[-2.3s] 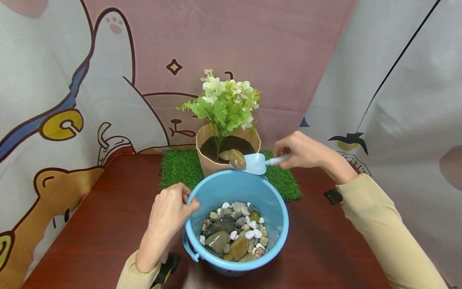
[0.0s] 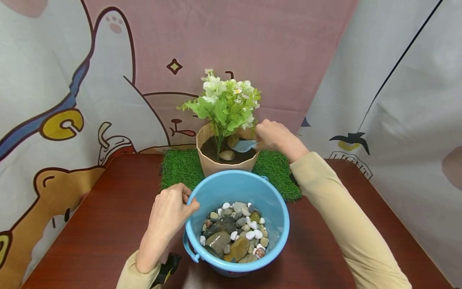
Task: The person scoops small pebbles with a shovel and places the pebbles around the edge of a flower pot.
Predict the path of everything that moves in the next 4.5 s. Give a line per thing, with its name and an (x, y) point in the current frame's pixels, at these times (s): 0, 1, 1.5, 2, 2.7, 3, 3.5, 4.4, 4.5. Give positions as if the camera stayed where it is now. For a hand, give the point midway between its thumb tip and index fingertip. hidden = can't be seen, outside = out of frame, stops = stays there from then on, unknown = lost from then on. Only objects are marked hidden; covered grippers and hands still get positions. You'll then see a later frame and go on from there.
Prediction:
light blue plastic shovel: (248, 145) (244, 146) (245, 141) (250, 141) (257, 154) (252, 168) (243, 196) (240, 219) (240, 218)
right hand: (267, 144) (260, 144) (264, 141) (271, 142) (285, 156) (285, 168) (270, 188) (257, 206) (254, 205)

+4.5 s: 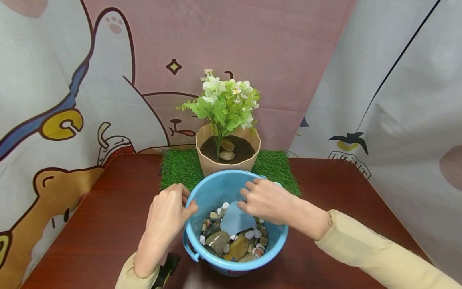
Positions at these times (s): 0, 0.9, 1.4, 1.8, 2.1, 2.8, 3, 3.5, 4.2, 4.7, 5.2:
light blue plastic shovel: (240, 218) (229, 224) (231, 223) (231, 223) (230, 223) (231, 225) (230, 225) (231, 221) (242, 205) (250, 193) (255, 181)
large gray-brown pebble: (217, 242) (218, 243) (218, 243) (218, 243) (218, 244) (218, 244) (217, 244) (216, 236) (224, 216) (232, 201) (238, 185)
right hand: (253, 205) (241, 209) (248, 213) (248, 213) (248, 214) (249, 215) (248, 214) (249, 212) (266, 198) (274, 188) (280, 178)

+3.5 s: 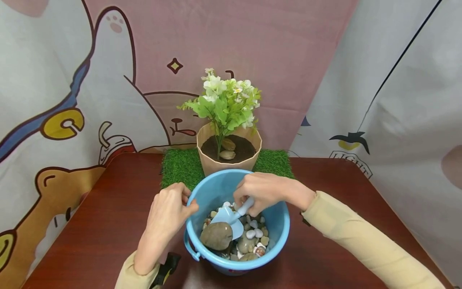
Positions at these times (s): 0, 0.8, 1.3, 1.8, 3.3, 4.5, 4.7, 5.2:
light blue plastic shovel: (232, 220) (243, 204) (251, 192) (256, 180) (255, 149) (253, 143) (252, 142) (247, 143)
large gray-brown pebble: (217, 235) (225, 215) (233, 200) (239, 184) (239, 147) (241, 139) stops
right hand: (250, 211) (267, 197) (275, 188) (281, 178) (274, 151) (273, 143) (269, 143) (265, 141)

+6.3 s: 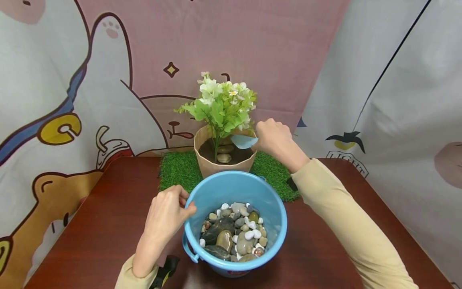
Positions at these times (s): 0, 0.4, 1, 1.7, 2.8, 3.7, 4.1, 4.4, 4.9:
light blue plastic shovel: (246, 141) (250, 150) (248, 176) (246, 199) (241, 218) (231, 227) (231, 226) (225, 228) (227, 227)
long yellow-brown pebble: (224, 241) (224, 241) (224, 241) (224, 241) (224, 241) (218, 239) (216, 239) (209, 243) (209, 242)
right hand: (264, 145) (276, 153) (279, 177) (273, 196) (260, 204) (250, 216) (248, 216) stops

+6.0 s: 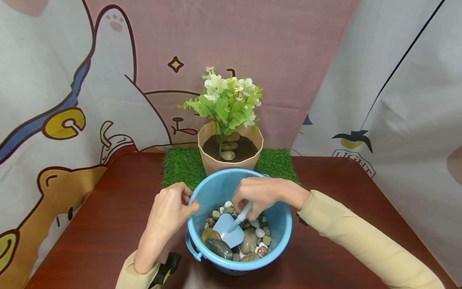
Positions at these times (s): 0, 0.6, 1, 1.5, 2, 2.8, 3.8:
light blue plastic shovel: (232, 228) (234, 218) (241, 210) (248, 200) (254, 191) (264, 166) (265, 143)
long yellow-brown pebble: (210, 236) (210, 224) (216, 212) (224, 199) (229, 188) (240, 161) (246, 136)
dark gray oval pebble: (219, 248) (219, 240) (224, 227) (231, 214) (236, 202) (243, 169) (245, 142)
right hand: (251, 216) (255, 208) (264, 201) (272, 193) (278, 186) (287, 165) (286, 144)

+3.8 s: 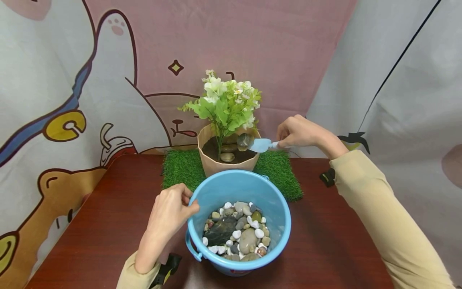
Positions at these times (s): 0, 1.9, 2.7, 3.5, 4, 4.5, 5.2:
light blue plastic shovel: (263, 144) (263, 146) (256, 165) (249, 192) (247, 199) (244, 203) (239, 206)
long yellow-brown pebble: (245, 137) (238, 143) stops
dark gray oval pebble: (244, 143) (242, 153) stops
right hand: (284, 146) (284, 148) (285, 164) (275, 189) (269, 192) (255, 186) (246, 192)

